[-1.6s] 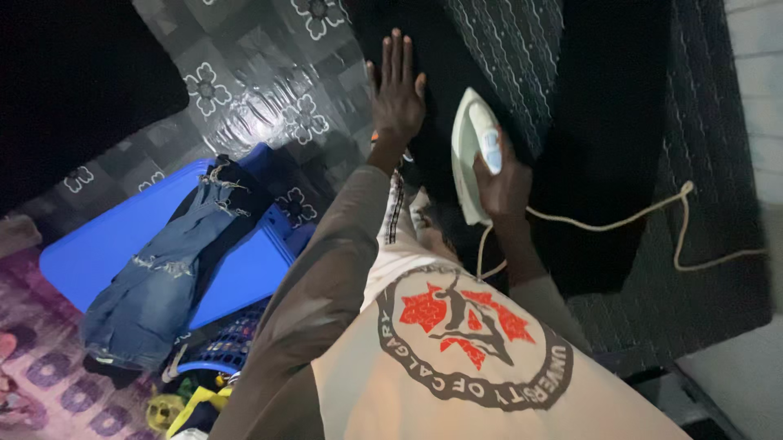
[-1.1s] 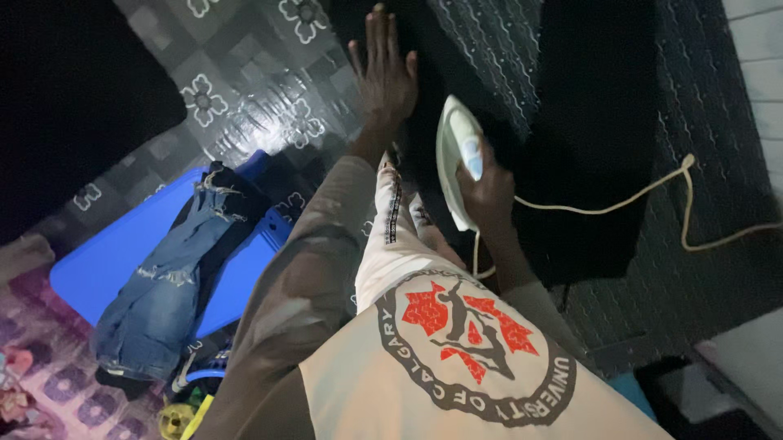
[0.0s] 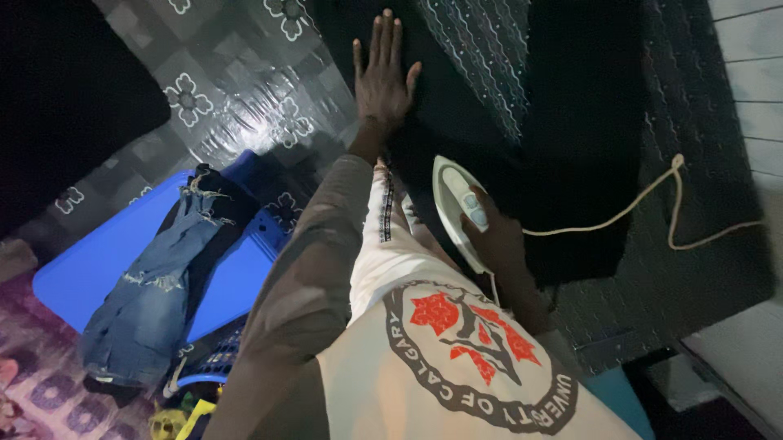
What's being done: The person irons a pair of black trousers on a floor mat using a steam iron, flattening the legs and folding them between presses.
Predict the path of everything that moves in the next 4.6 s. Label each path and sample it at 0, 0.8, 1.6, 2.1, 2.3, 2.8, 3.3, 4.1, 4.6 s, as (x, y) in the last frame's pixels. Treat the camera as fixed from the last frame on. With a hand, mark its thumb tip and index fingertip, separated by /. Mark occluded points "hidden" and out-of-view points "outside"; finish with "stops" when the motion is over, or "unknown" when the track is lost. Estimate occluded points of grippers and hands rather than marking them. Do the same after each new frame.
white steam iron: (462, 213) (610, 34) outside outside outside (683, 19) (684, 68) (698, 120) (688, 105)
black trousers: (532, 196) (513, 178) (540, 165) (544, 158) (545, 157) (539, 161) (513, 166) (527, 152) (528, 102)
left hand: (419, 63)/(396, 21) (473, 60)/(458, 17) outside outside outside outside outside outside (521, 77)/(514, 63)
right hand: (463, 221)/(476, 187) (567, 33)/outside (581, 4)/outside (588, 7)/outside (597, 28)/outside (594, 56)/(628, 19) (573, 94)/(597, 60) (610, 148)/(635, 116) (638, 141)/(666, 118)

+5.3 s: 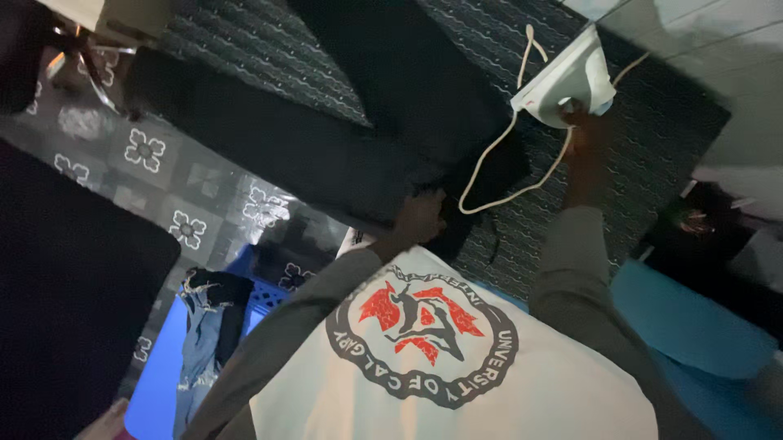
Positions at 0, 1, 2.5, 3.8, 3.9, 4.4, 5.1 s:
black trousers: (398, 141) (378, 129) (257, 92) outside (209, 103) (324, 88) (214, 29)
left hand: (444, 224)/(441, 192) (416, 208)/(414, 180) (155, 120)/(131, 71) outside outside (258, 97)/(253, 105) outside
right hand: (565, 118)/(588, 88) (547, 124)/(556, 127) (305, 70)/(343, 91) outside outside (350, 30)/(405, 7) outside

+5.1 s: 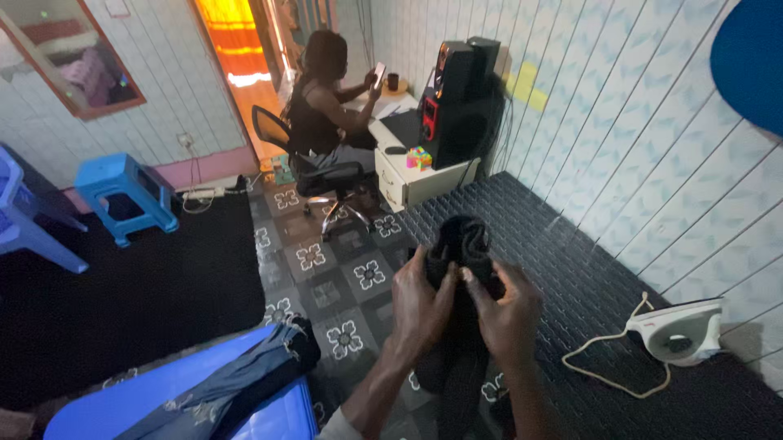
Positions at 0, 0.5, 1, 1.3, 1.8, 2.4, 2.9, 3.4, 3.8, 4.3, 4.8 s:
black trousers: (460, 299) (449, 290) (443, 315) (439, 298) (413, 317) (425, 313) (456, 359) (483, 348) (466, 282) (452, 317) (443, 340)
left hand: (453, 266)/(440, 259) (455, 281)/(432, 273) (431, 287)/(420, 225) (447, 278)/(435, 227) (422, 300)/(414, 252) (359, 370)/(400, 395) (345, 353)/(361, 346) (309, 293)/(315, 290) (363, 216)/(368, 214) (386, 247)/(388, 245) (392, 254)/(371, 245)
right hand: (466, 276)/(484, 262) (461, 279)/(469, 265) (476, 278)/(480, 250) (479, 280)/(501, 221) (415, 311)/(438, 277) (429, 288)/(455, 290) (485, 340)/(540, 344) (568, 354)/(595, 362) (562, 354)/(588, 357) (526, 389)/(547, 392) (432, 296)/(436, 289)

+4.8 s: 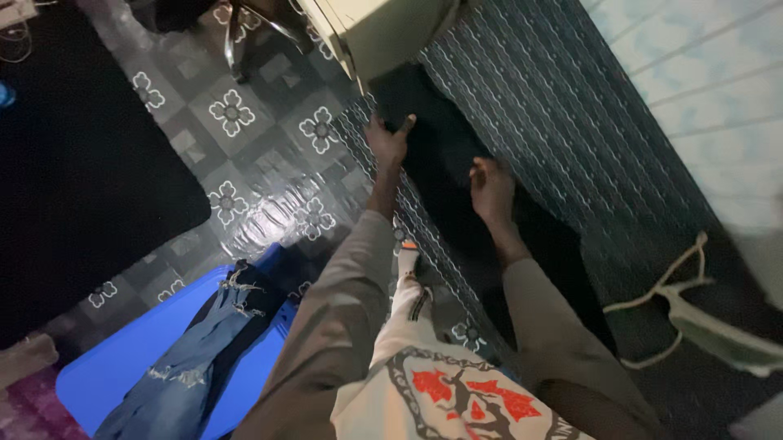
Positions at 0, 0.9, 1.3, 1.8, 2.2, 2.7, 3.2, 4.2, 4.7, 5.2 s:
white steam iron: (728, 332) (728, 332) (728, 332) (728, 332) (728, 332) (728, 332) (728, 332) (728, 332) (728, 332) outside
black trousers: (489, 226) (482, 224) (478, 219) (486, 214) (497, 220) (495, 200) (506, 209) (499, 177) (491, 172) (477, 179)
left hand: (412, 119)/(382, 110) (417, 124)/(401, 117) (415, 113)/(402, 110) (410, 112)/(391, 110) (436, 131)/(403, 109) (519, 292)/(515, 257) (469, 174)/(446, 151) (501, 141)/(478, 111) (598, 236)/(593, 200) (586, 238)/(578, 225)
right hand: (474, 171)/(479, 160) (454, 113)/(453, 109) (479, 95)/(483, 98) (501, 172)/(512, 177) (507, 201)/(511, 201) (521, 238)/(527, 247) (522, 248)/(532, 251) (554, 223)/(558, 243) (675, 274)/(679, 289) (689, 259)/(700, 251)

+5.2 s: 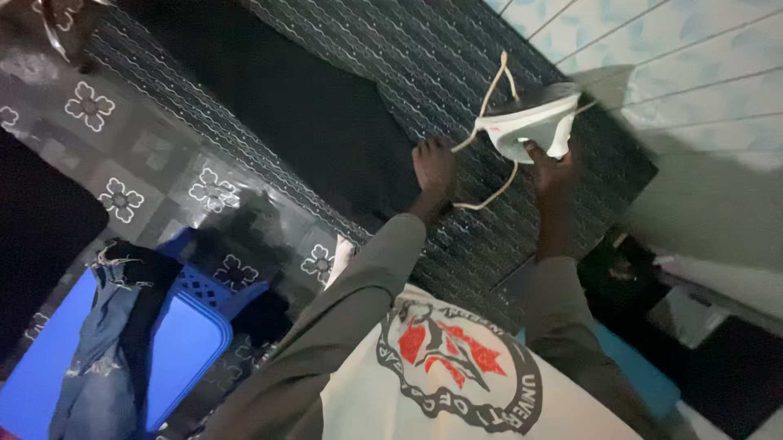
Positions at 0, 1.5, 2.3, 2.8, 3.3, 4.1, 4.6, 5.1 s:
white steam iron: (532, 125) (157, 202) (156, 221) (165, 207) (116, 169) (33, 143) (28, 136) (5, 167)
black trousers: (318, 122) (297, 111) (294, 118) (286, 118) (296, 168) (307, 186) (292, 179) (276, 156)
left hand: (449, 154)/(440, 142) (397, 266)/(385, 253) (394, 277)/(383, 265) (387, 280)/(377, 265) (320, 225)/(312, 215) (332, 242)/(323, 235) (329, 245)/(321, 237) (326, 247)/(320, 239)
right hand: (530, 150)/(544, 138) (270, 163)/(272, 131) (290, 192)/(293, 161) (288, 174)/(293, 143) (251, 138)/(255, 105) (199, 126)/(201, 94) (184, 118)/(186, 88) (250, 160)/(253, 125)

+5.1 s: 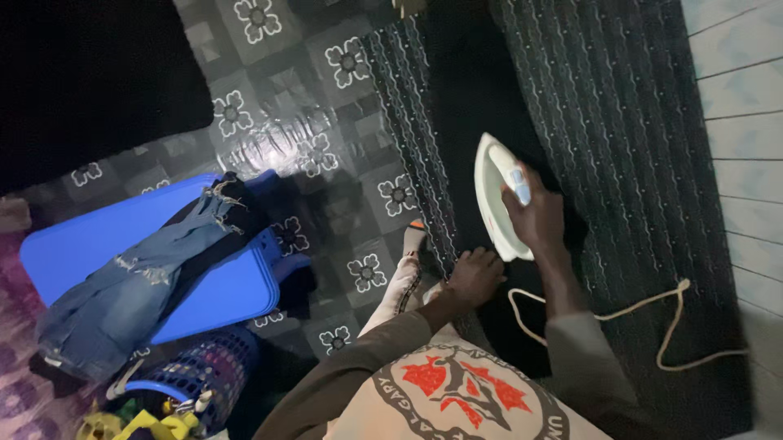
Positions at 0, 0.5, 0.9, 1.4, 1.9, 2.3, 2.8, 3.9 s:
white steam iron: (504, 197) (497, 177) (521, 196) (525, 196) (521, 208) (522, 204) (528, 231) (536, 287)
black trousers: (489, 177) (478, 173) (497, 176) (500, 166) (506, 159) (499, 165) (507, 171) (512, 178)
left hand: (503, 281)/(498, 270) (497, 281)/(492, 271) (489, 161)/(490, 126) (492, 122)/(492, 87) (488, 119)/(484, 84) (488, 118)/(484, 84) (504, 115)/(501, 77) (501, 154)/(501, 123)
right hand: (502, 187)/(521, 157) (496, 165)/(513, 136) (521, 187)/(545, 165) (529, 183)/(553, 163) (526, 200)/(552, 183) (522, 196)/(545, 180) (531, 224)/(558, 206) (540, 281)/(558, 263)

